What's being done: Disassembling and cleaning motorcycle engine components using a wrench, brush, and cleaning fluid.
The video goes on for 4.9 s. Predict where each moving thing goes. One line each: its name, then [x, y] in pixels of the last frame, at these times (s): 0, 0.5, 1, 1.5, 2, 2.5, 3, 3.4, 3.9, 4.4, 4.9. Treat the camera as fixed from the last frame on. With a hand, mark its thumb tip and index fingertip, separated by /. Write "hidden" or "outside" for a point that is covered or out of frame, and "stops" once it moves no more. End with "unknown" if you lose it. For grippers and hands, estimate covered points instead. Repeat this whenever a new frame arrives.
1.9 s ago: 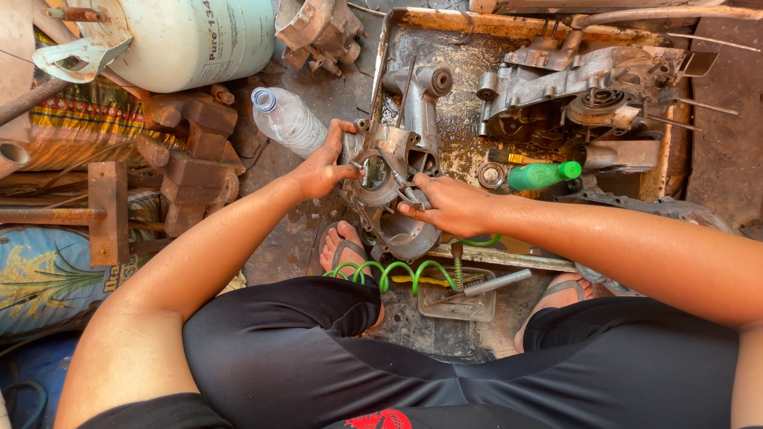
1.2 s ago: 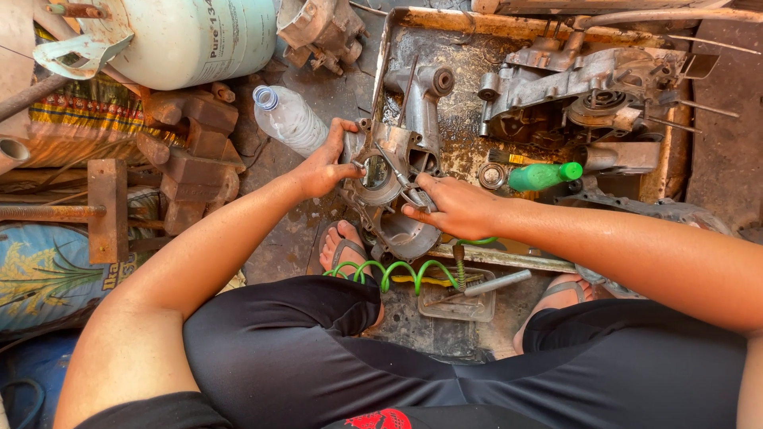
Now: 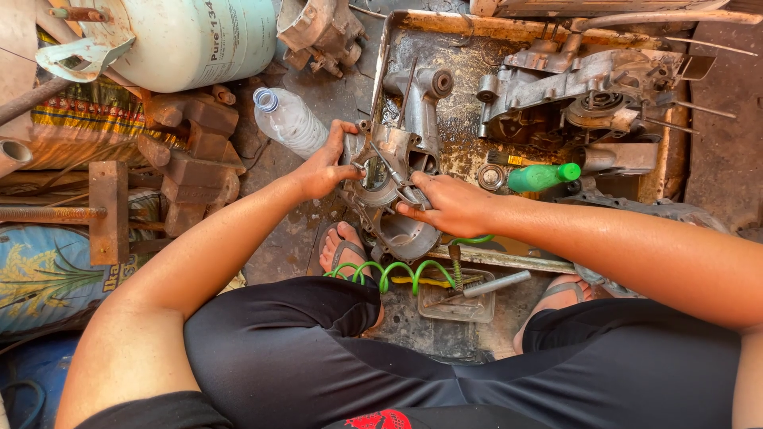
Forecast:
silver engine crankcase half: [397, 174] [396, 174] [396, 174] [398, 175] [399, 173] [401, 171] [401, 171] [400, 172] [409, 165] [426, 180] [439, 161]
metal air blow gun: [407, 191] [404, 180] [407, 179] [441, 197] [491, 183] [476, 131] [462, 127] [465, 143] [512, 199] [563, 241] [575, 202]
green coiled air hose: [399, 274] [398, 271] [399, 271] [406, 283] [423, 281] [421, 254] [417, 243] [416, 252] [431, 283] [459, 297] [460, 286]
left hand: [364, 172]/[357, 138] [364, 173]/[358, 139] [363, 173]/[357, 138] [362, 172]/[358, 137] [363, 171]/[359, 134] [361, 170]/[356, 133] [361, 170]/[354, 131] [360, 172]/[354, 133] [394, 177]/[386, 133] [463, 185]/[439, 135] [474, 175]/[448, 125]
right hand: [397, 205]/[419, 199] [395, 193]/[415, 189] [397, 192]/[415, 188] [435, 216]/[450, 214] [476, 190]/[483, 204] [456, 135]/[469, 147] [451, 135]/[465, 146] [455, 154]/[465, 155] [493, 228]/[499, 208] [529, 256]/[539, 241] [515, 225]/[538, 190]

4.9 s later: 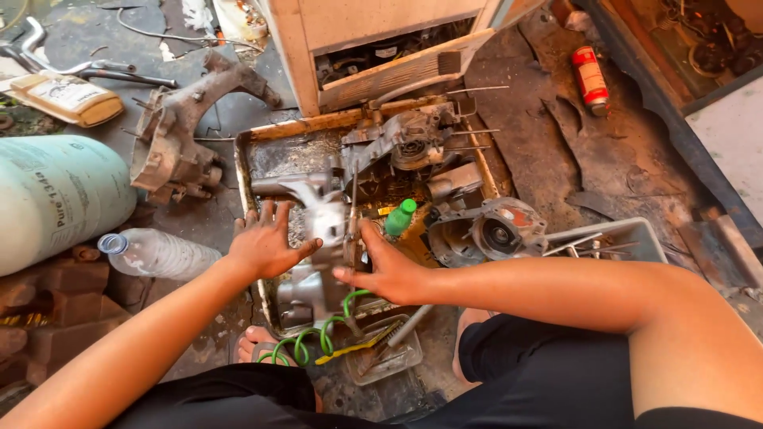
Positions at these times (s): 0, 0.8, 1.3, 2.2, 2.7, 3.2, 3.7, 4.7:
silver engine crankcase half: [320, 238] [326, 248] [326, 248] [326, 248] [326, 248] [326, 248] [329, 237] [328, 260]
metal air blow gun: [354, 238] [252, 226] [140, 313] [160, 344] [160, 344] [160, 344] hidden hidden
green coiled air hose: [312, 340] [220, 356] outside hidden hidden hidden hidden hidden
wooden-handled paintbrush: [381, 211] [381, 211] [381, 211] [381, 211] [381, 211] [381, 211] [384, 210] [440, 188]
left hand: [320, 242]/[290, 211] [273, 262]/[271, 256] [159, 331]/[159, 341] outside [146, 361]/[142, 353] [307, 225]/[302, 210] [343, 221]/[326, 201] [354, 245]/[340, 207]
right hand: [347, 270]/[359, 237] [252, 263]/[277, 212] [389, 322]/[398, 304] [430, 285]/[445, 276] [428, 208]/[416, 203] [417, 219]/[408, 209] [412, 205]/[408, 207] [458, 182]/[461, 175]

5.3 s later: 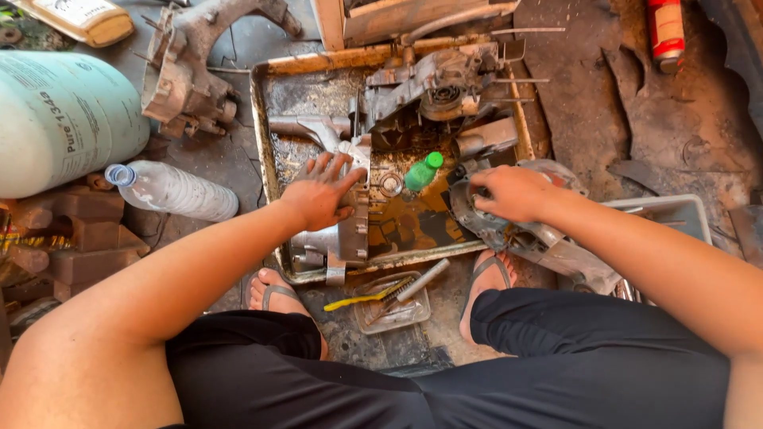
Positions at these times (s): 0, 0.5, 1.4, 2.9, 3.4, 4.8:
wooden-handled paintbrush: [479, 191] [462, 201] [455, 207] [335, 170] [354, 173] [421, 155]
green plastic bottle: [422, 173] [422, 173] [422, 173] [415, 176] [479, 199] [543, 200]
left hand: [350, 212]/[360, 173] [350, 213]/[358, 173] [351, 212]/[358, 172] [346, 199]/[349, 200] [353, 185]/[354, 189] [422, 190]/[421, 178]
right hand: [475, 201]/[475, 194] [468, 214]/[464, 204] [457, 215]/[462, 215] [402, 198]/[420, 177] [468, 229]/[451, 184] [543, 233]/[510, 178]

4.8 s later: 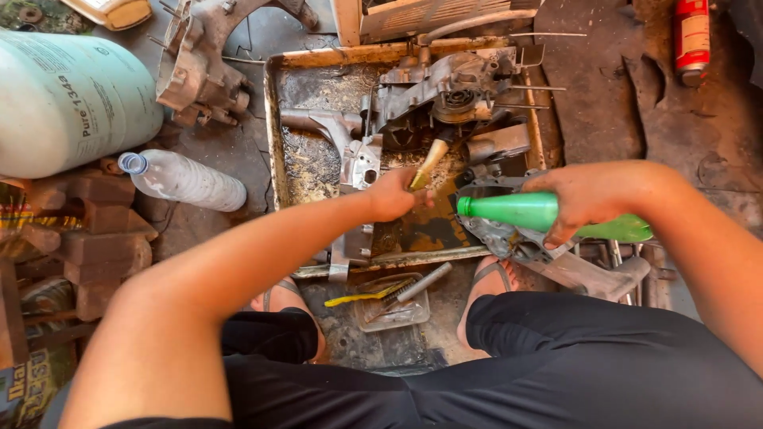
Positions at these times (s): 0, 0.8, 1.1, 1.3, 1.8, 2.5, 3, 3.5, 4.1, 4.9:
wooden-handled paintbrush: [432, 161] [433, 195] [428, 195] [426, 195] [427, 187] [427, 188] [434, 191] [420, 192] [419, 188] [428, 190]
green plastic bottle: [551, 214] [533, 244] [526, 237] [524, 235] [525, 237] [526, 235] [518, 241] [513, 241] [512, 243] [513, 234]
left hand: [430, 196]/[429, 183] [449, 210]/[447, 201] [442, 205]/[442, 199] [441, 205]/[440, 199] [436, 201]/[443, 207] [432, 201]/[440, 217] [445, 208]/[453, 212] [445, 205]/[450, 208] [432, 197]/[441, 216] [440, 200]/[443, 222]
right hand: [549, 249]/[520, 189] [531, 268]/[510, 225] [519, 259]/[506, 217] [516, 256]/[507, 216] [515, 259]/[507, 220] [515, 257]/[508, 217] [513, 262]/[502, 219] [507, 264]/[497, 224] [507, 266]/[499, 229] [506, 257]/[503, 220]

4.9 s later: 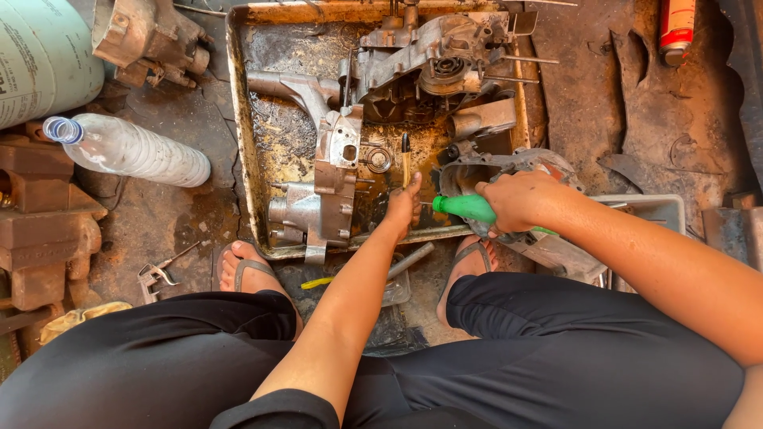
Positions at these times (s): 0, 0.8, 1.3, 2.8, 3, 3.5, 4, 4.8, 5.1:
left hand: [418, 173]/[421, 197] [425, 174]/[424, 192] [433, 181]/[434, 192] [440, 189]/[443, 193] [433, 188]/[432, 202] [434, 187]/[439, 193] [429, 180]/[430, 200] [426, 182]/[432, 191] [422, 185]/[424, 202]

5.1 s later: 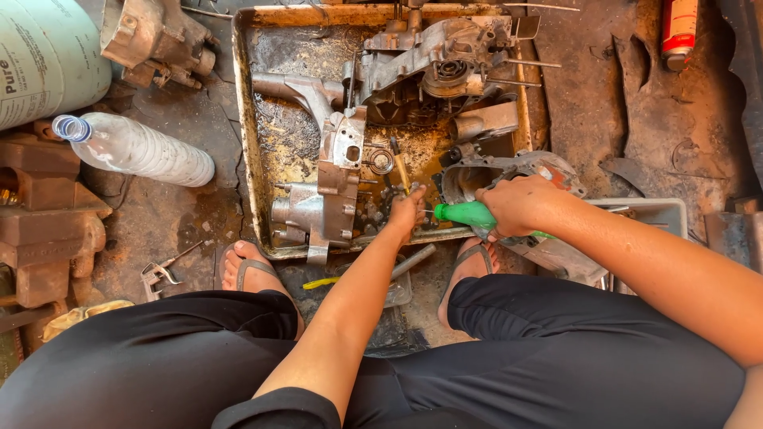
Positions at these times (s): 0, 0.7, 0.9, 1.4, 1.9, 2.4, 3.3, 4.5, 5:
silver engine crankcase half: [336, 170] [336, 170] [336, 170] [336, 170] [336, 170] [336, 170] [321, 166] [288, 171] [271, 152]
wooden-handled paintbrush: [401, 168] [394, 167] [408, 164] [391, 174] [409, 175] [425, 153] [415, 142] [334, 131] hidden
green plastic bottle: [492, 217] [486, 207] [466, 169] [444, 131] [432, 137] [443, 153] stops
left hand: [423, 186]/[425, 203] [420, 183]/[432, 195] [418, 179]/[413, 198] [405, 194]/[401, 201] [406, 204]/[416, 202] [427, 180]/[443, 177] [338, 165]/[311, 140] [239, 166]/[215, 168] [229, 201]/[191, 159]
right hand: [488, 239]/[487, 204] [459, 219]/[470, 195] [443, 184]/[456, 160] [432, 148]/[449, 127] [435, 142]/[438, 121] [409, 144]/[411, 134] [411, 160]/[426, 171] [325, 126]/[337, 137] [283, 113]/[294, 86]

